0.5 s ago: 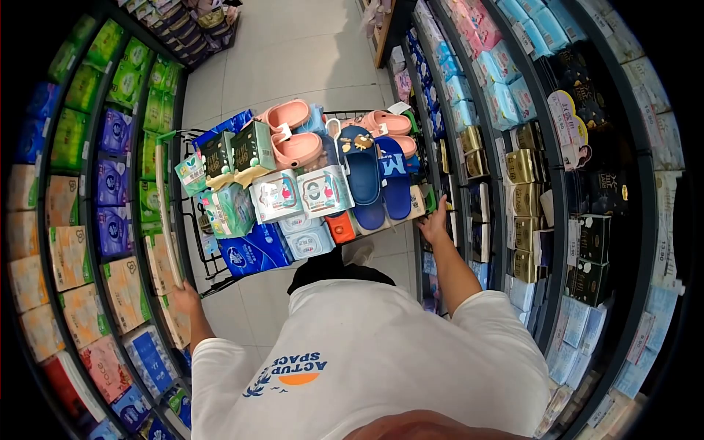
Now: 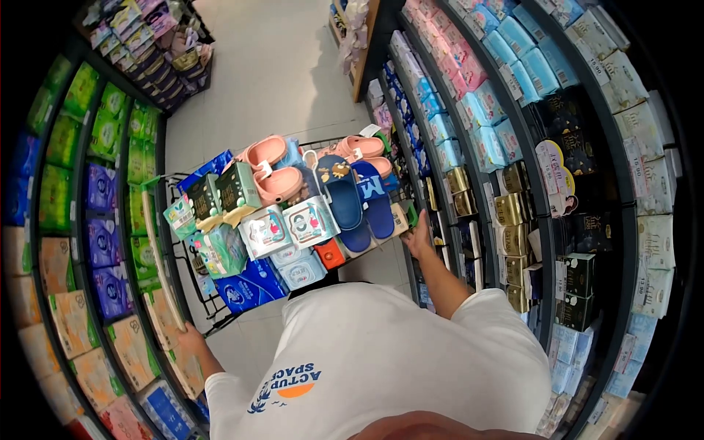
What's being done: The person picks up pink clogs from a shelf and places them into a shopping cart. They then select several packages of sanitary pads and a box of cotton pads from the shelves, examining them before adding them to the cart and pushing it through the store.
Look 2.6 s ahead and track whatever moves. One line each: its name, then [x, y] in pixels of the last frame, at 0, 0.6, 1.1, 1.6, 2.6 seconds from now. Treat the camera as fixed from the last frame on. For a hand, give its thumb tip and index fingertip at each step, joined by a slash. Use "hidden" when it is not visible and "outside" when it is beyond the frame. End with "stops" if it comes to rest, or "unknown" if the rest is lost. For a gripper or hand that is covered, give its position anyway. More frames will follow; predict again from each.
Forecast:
loaded wire shopping cart: [284, 225] [271, 177] [256, 148] [240, 121] [217, 83]
left hand: [187, 323]/[180, 328] [174, 279]/[168, 286] [171, 245]/[165, 254] [161, 222]/[156, 232] [153, 171]/[150, 180]
right hand: [426, 210]/[410, 216] [397, 156]/[400, 170] [377, 113]/[382, 129] [351, 82]/[358, 97] [304, 44]/[316, 57]

